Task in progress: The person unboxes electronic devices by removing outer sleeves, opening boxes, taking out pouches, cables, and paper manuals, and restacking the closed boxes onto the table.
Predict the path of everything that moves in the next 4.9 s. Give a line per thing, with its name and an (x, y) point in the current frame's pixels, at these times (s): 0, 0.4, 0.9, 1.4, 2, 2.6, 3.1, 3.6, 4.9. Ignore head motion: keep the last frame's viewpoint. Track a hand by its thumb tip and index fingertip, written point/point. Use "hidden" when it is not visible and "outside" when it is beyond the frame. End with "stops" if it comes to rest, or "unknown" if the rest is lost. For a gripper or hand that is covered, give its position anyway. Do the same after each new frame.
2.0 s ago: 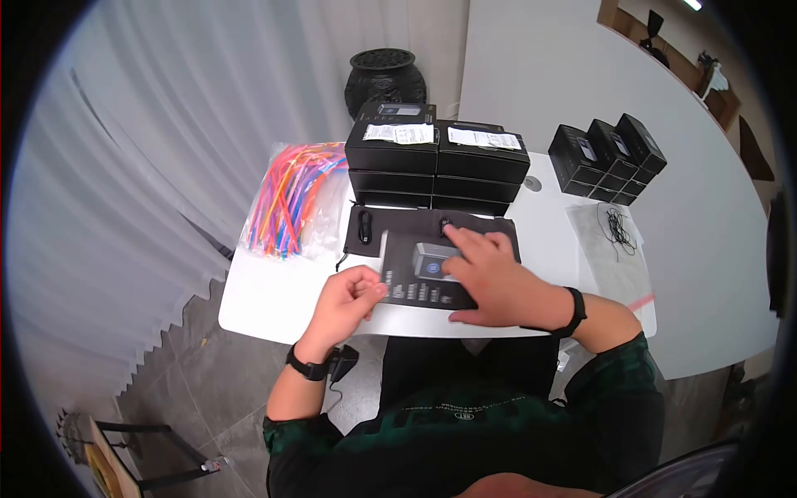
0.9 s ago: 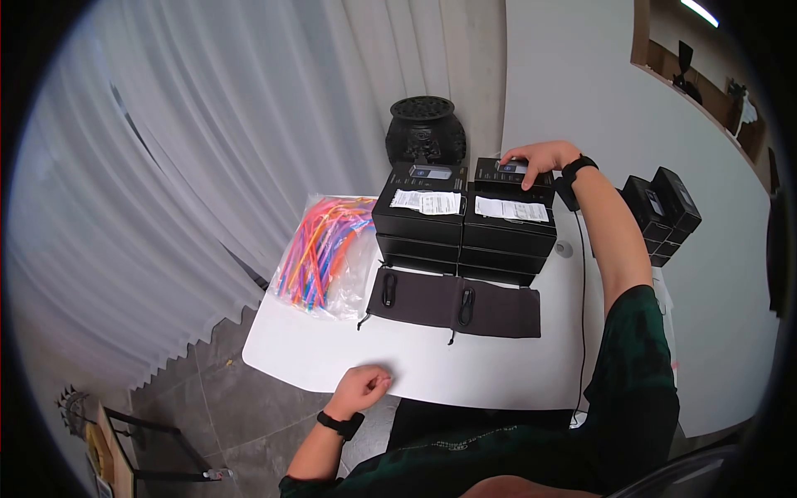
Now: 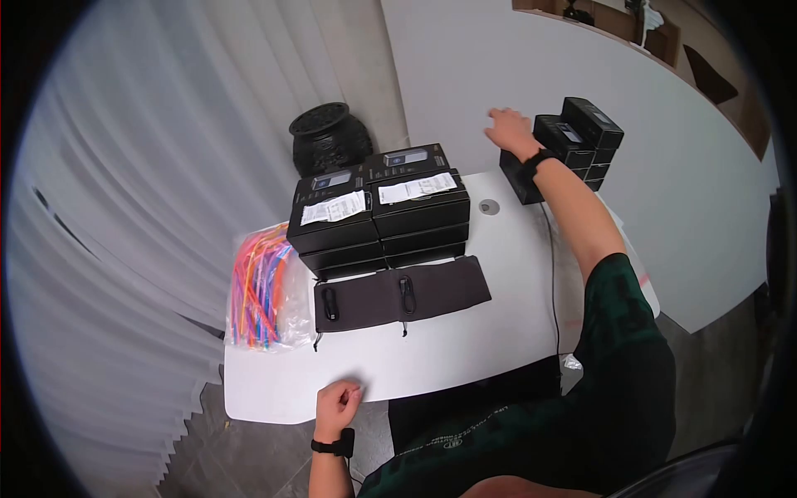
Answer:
black printed box sleeve: (564, 137) (562, 136) (573, 150) (474, 354) (444, 364) (347, 373) (317, 387) stops
black inner box with robot logo: hidden hidden hidden hidden hidden (457, 365) (472, 369) (476, 371) (461, 378)
left hand: (359, 390)/(356, 390) (356, 390)/(355, 390) (354, 388)/(354, 389) (382, 380)/(386, 377) (402, 380)/(396, 377) (308, 388)/(308, 378) (463, 399)/(470, 352) (460, 393)/(460, 328) (438, 402)/(444, 369)
right hand: (485, 130)/(491, 117) (562, 159)/(578, 144) (576, 169)/(596, 155) (519, 379)/(518, 343) (492, 381)/(483, 323) (500, 385)/(493, 333) (502, 387)/(496, 325) (504, 385)/(501, 324) (499, 390)/(488, 377)

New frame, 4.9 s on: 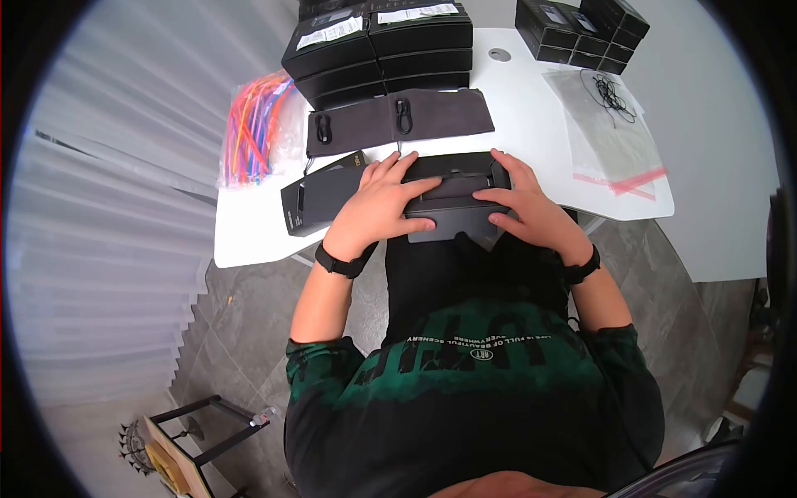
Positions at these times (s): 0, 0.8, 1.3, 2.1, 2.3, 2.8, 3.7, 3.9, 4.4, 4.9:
gray drawstring pouch: (456, 188) (456, 188) (456, 188) (446, 183) (449, 168) (437, 131) (422, 94) (432, 91) (449, 87) (460, 87)
left hand: (426, 222)/(434, 181) (424, 216)/(423, 148) (424, 213)/(426, 149) (425, 211)/(423, 147) (427, 211)/(420, 145) (440, 139)/(450, 123) (380, 146)/(413, 127) (391, 148)/(409, 131) (395, 52)/(395, 61) (459, 8)/(439, 16)
right hand: (496, 218)/(484, 198) (516, 178)/(515, 167) (483, 168)/(474, 157) (475, 184)/(475, 174) (480, 170)/(486, 161) (458, 159)/(454, 106) (423, 29)/(427, 26) (458, 24)/(455, 22) (516, 108)/(492, 96) (510, 122)/(473, 106)

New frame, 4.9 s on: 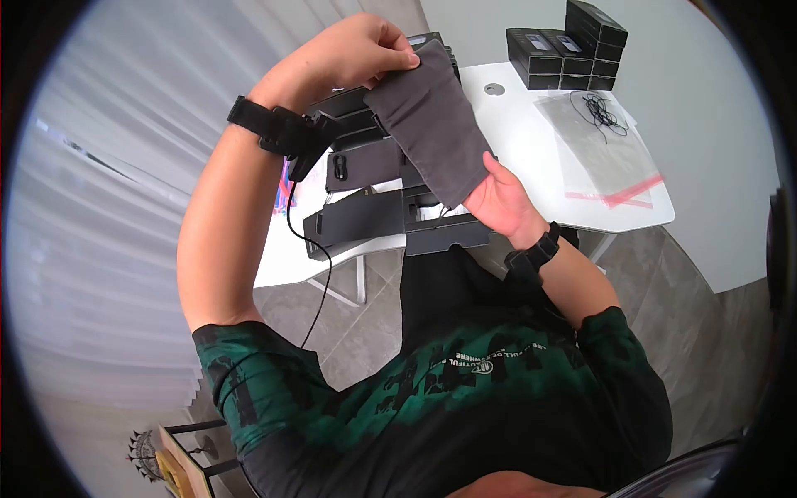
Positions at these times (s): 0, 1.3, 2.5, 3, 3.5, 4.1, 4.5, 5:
gray drawstring pouch: (432, 124) (474, 124) (528, 144) (545, 143) (551, 134) (545, 111) (534, 112) (519, 92)
left hand: (417, 61)/(405, 70) (485, 51)/(458, 59) (549, 98)/(519, 104) (555, 93)/(533, 91) (564, 88)/(533, 83) (559, 60)/(549, 74) (544, 46)/(540, 67) (511, 28)/(526, 49)
right hand: (485, 149)/(456, 140) (516, 149)/(477, 132) (556, 167)/(517, 142) (576, 166)/(539, 143) (586, 176)/(547, 147) (574, 155)/(543, 135) (571, 149)/(542, 131) (553, 155)/(555, 147)

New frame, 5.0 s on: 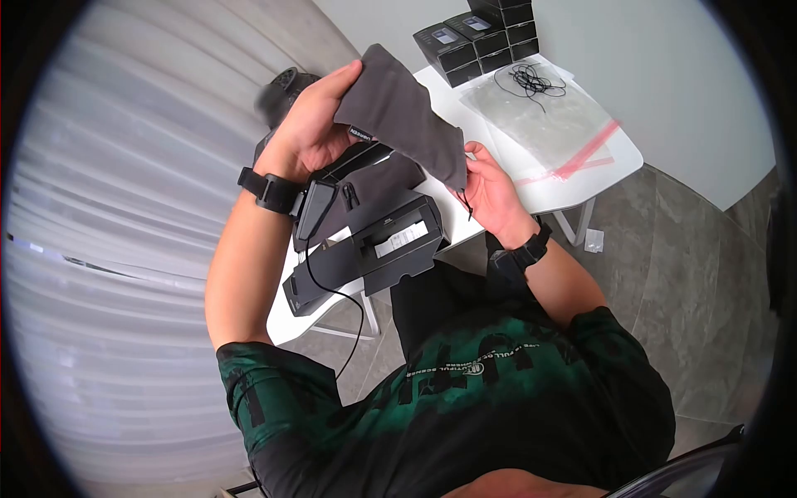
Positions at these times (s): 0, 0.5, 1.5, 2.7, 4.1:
gray drawstring pouch: (401, 116) (400, 149) (402, 155) (393, 179) (266, 212)
left hand: (355, 64)/(385, 73) (351, 113)/(370, 112) (373, 158)/(376, 137) (363, 178)/(364, 175) (227, 184)/(242, 184)
right hand: (468, 159)/(467, 149) (451, 178)/(444, 161) (434, 182)/(431, 143) (409, 174)/(398, 153) (471, 159)/(461, 152)

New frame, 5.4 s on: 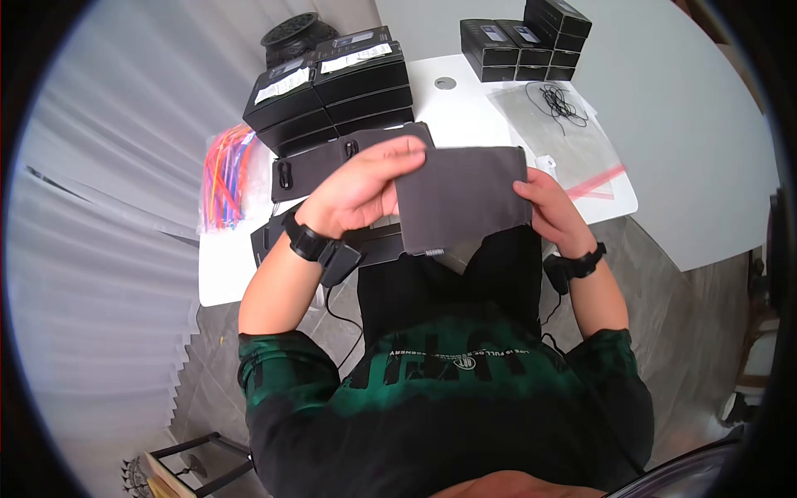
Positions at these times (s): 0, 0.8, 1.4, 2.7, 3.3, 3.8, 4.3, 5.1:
black inner box with robot logo: (382, 239) (382, 239) (382, 239) (382, 239) (382, 239) (358, 221) (369, 214) (366, 220)
gray drawstring pouch: (462, 197) (482, 130) (478, 134) stops
small white wrapped packet: (545, 167) (545, 167) (545, 167) (507, 137) (450, 128) (446, 137) stops
folded white paper manual: (401, 213) (401, 213) (401, 213) (401, 213) (401, 213) (391, 216) (389, 209) (417, 187)
left hand: (417, 148)/(429, 152) (443, 133)/(443, 124) (441, 136)/(439, 127) (342, 283)/(347, 285) (339, 280)/(348, 281) (356, 263)/(348, 248) (378, 262)/(366, 244) (363, 261)/(358, 246)
right hand: (516, 182)/(496, 174) (520, 131)/(511, 118) (515, 135)/(507, 119) (512, 148)/(516, 132) (448, 141)/(457, 137) (403, 204)/(391, 201) (374, 227)/(393, 207) (412, 178)/(406, 170)

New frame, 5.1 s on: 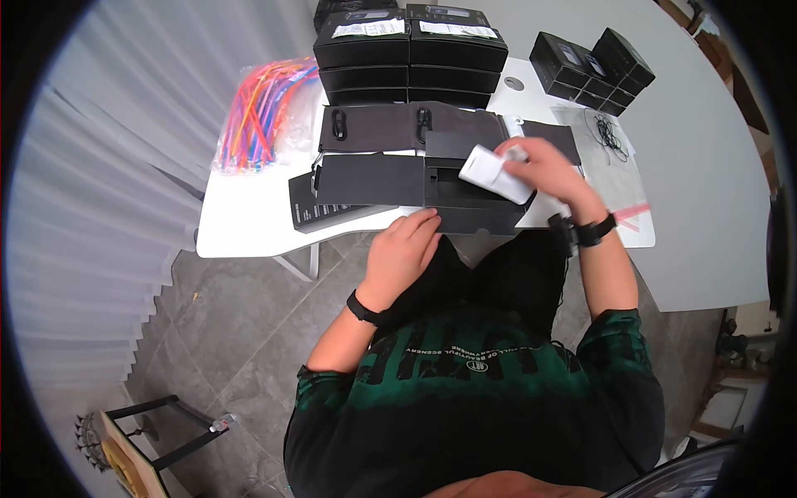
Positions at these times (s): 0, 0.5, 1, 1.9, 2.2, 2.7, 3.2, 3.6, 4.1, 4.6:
black inner box with robot logo: (468, 193) (473, 188) (467, 189) (477, 178) (479, 189) (479, 189) (480, 191) (487, 190) stops
folded white paper manual: (496, 174) (523, 155) (512, 188) (497, 224) (539, 213) (527, 213) (528, 216) (513, 206) (504, 210) (497, 200)
left hand: (436, 236)/(436, 219) (444, 201)/(445, 177) (450, 196)/(459, 180) (458, 208)/(462, 186) (461, 213)/(465, 194) (463, 215)/(463, 196) (464, 215)/(466, 198) (515, 239)/(513, 226) (505, 233)/(502, 213) (498, 224)/(503, 215)
right hand: (507, 165)/(499, 154) (534, 148)/(518, 138) (527, 182)/(517, 175) (521, 214)/(516, 208) (556, 211)/(550, 206) (546, 212)/(539, 209) (547, 214)/(543, 209) (539, 205)/(536, 199) (524, 210)/(516, 209) (529, 206)/(552, 206)

